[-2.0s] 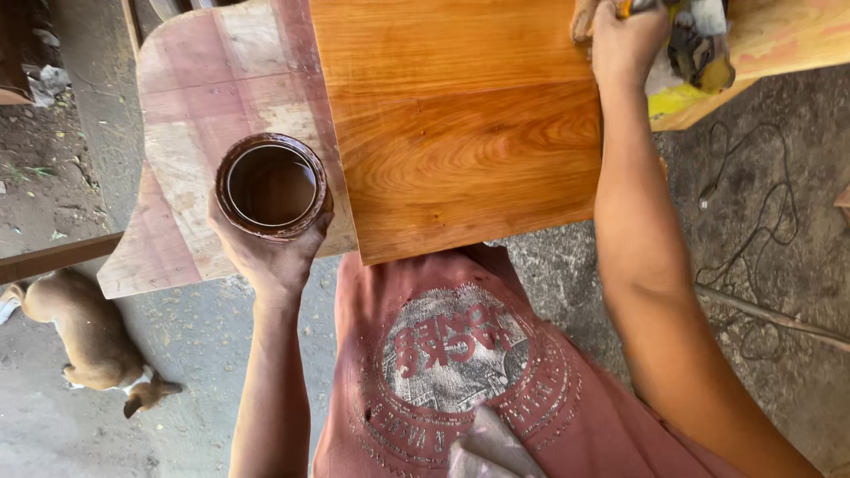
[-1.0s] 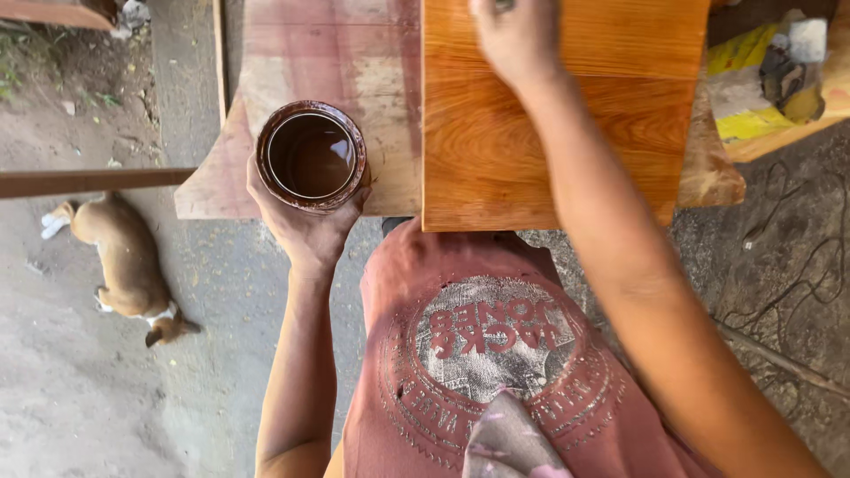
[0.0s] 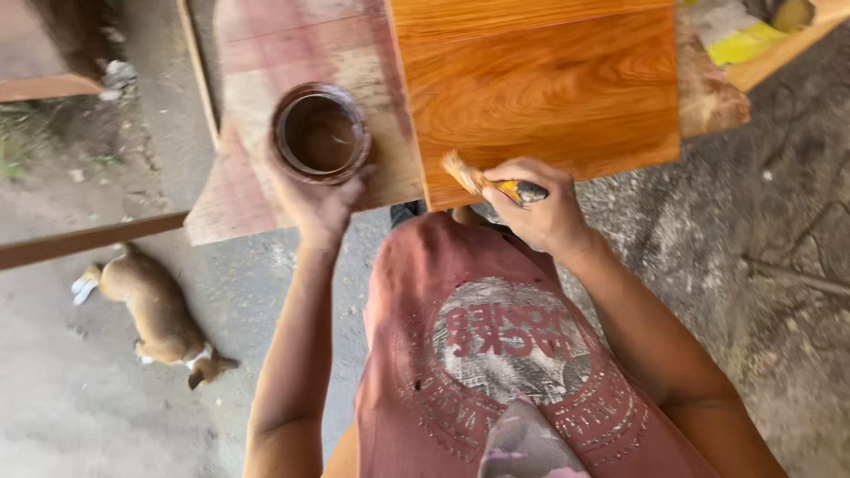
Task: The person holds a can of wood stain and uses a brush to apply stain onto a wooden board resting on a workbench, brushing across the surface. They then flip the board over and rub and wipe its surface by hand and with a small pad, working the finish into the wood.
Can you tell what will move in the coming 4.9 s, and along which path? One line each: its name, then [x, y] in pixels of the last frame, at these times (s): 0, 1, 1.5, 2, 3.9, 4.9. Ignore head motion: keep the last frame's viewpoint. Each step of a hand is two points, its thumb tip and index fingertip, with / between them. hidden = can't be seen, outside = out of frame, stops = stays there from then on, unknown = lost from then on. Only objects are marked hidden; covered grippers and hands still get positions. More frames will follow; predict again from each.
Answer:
open can of wood stain: [320, 134] outside hidden hidden hidden hidden
paintbrush with yellow and black handle: [494, 185] outside hidden hidden hidden hidden
rectangular wooden board: [542, 73] [542, 73] [542, 73] [536, 60] outside [544, 70]
left hand: [376, 164]/[272, 119] outside unknown
right hand: [501, 174]/[502, 162] [582, 174]/[582, 152] [609, 189]/[612, 168] [567, 185]/[571, 165] outside outside

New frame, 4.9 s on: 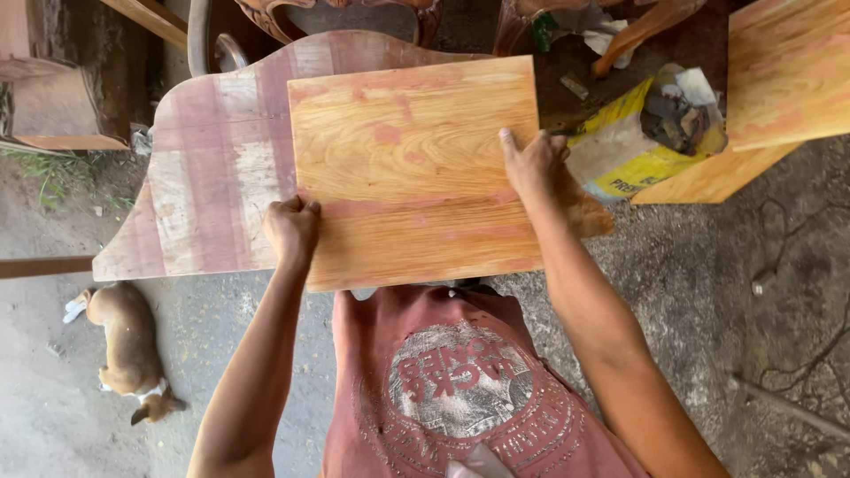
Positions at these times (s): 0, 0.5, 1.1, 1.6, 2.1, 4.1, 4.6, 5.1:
rectangular wooden board: [422, 175] [418, 168] [418, 168] [418, 168] [418, 168] hidden [405, 211] [404, 193]
white-backed brown sandpaper piece: hidden hidden [484, 23] [421, 221] [437, 218] [393, 272] [448, 269] [482, 262]
curled yellowish sandpaper piece: hidden hidden [509, 125] [217, 206] [196, 218] stops
left hand: [313, 198]/[309, 200] [406, 250]/[383, 226] [423, 242]/[352, 210] [230, 200]/[217, 204] [306, 251]/[285, 233] unknown

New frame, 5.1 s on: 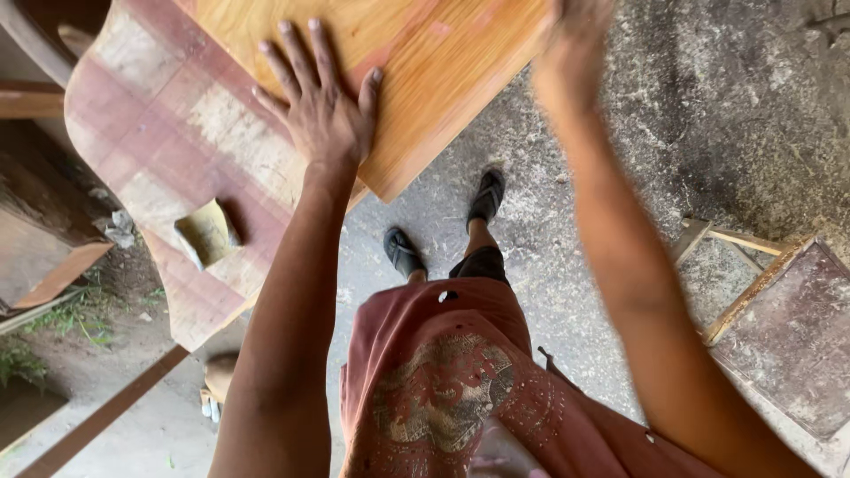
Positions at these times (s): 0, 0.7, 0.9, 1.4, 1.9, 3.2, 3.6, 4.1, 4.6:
rectangular wooden board: [385, 40] [395, 10] [395, 11] [395, 4] [396, 3] [389, 6] [387, 0] stops
white-backed brown sandpaper piece: [528, 49] outside outside outside outside hidden [474, 27] outside hidden

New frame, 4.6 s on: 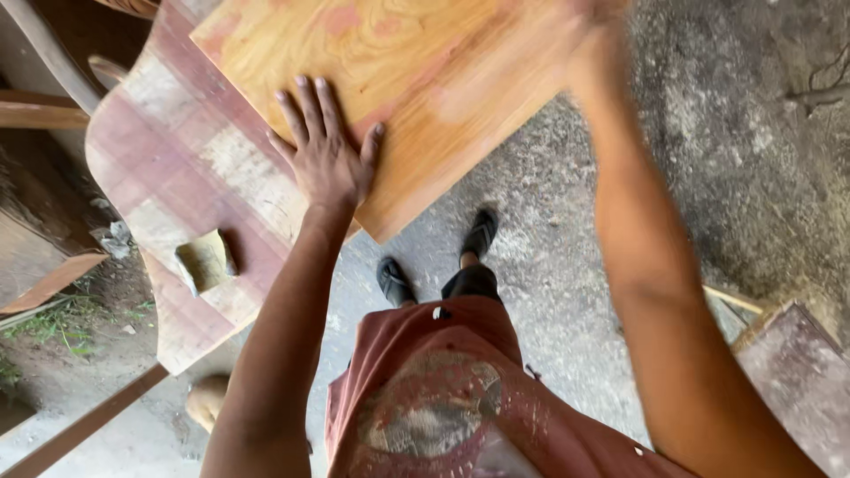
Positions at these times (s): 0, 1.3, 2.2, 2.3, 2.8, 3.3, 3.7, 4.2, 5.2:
rectangular wooden board: [398, 60] [409, 64] [411, 36] [411, 36] [404, 46] [402, 50] [404, 46] [402, 47] [395, 53]
white-backed brown sandpaper piece: hidden hidden [504, 70] [457, 135] [513, 91] [402, 200] [376, 196] [453, 88] [456, 82]
left hand: [381, 123]/[318, 81] [379, 124]/[309, 89] [514, 70]/[496, 60] [467, 136]/[447, 126] [506, 99]/[457, 78] [415, 176]/[383, 167] [409, 160]/[376, 160] [397, 118]/[354, 116] [360, 164]/[324, 167]
right hand: [555, 11]/[555, 18] [510, 146]/[490, 119] [507, 31]/[482, 33] [480, 57]/[441, 35] [434, 45]/[392, 13] [436, 46]/[396, 17] [438, 43]/[400, 14] [438, 41]/[397, 11] [439, 34]/[399, 7]

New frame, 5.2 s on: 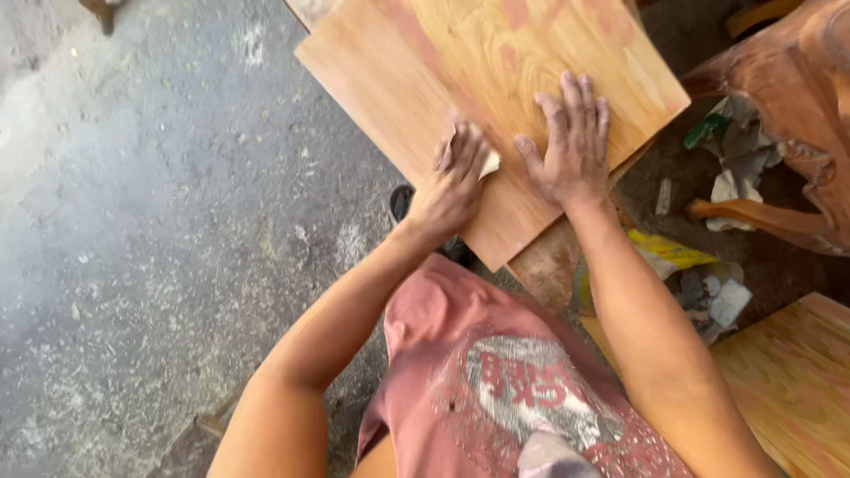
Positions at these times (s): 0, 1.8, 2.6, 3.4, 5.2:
white-backed brown sandpaper piece: [471, 150] hidden [446, 89] outside hidden
left hand: [386, 42]/outside [400, 14]/outside [437, 48]/[445, 16] [397, 18]/outside unknown

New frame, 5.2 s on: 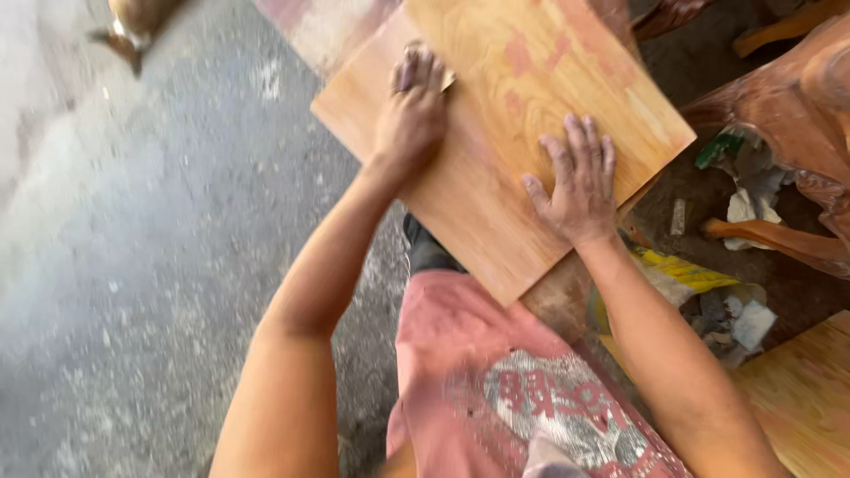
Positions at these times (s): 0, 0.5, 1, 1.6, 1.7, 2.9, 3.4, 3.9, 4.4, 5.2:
white-backed brown sandpaper piece: hidden hidden [457, 120] [415, 88] [489, 169] [265, 64] [415, 234] [456, 223] [438, 123] [499, 185]
right hand: [525, 179]/[546, 138] [528, 177]/[549, 138] [526, 178]/[548, 139] [547, 168]/[552, 137] [547, 170]/[552, 138] [542, 166]/[558, 129] [410, 249]/[437, 221] [447, 228]/[469, 207] [461, 149]/[485, 109] [499, 188]/[533, 184]

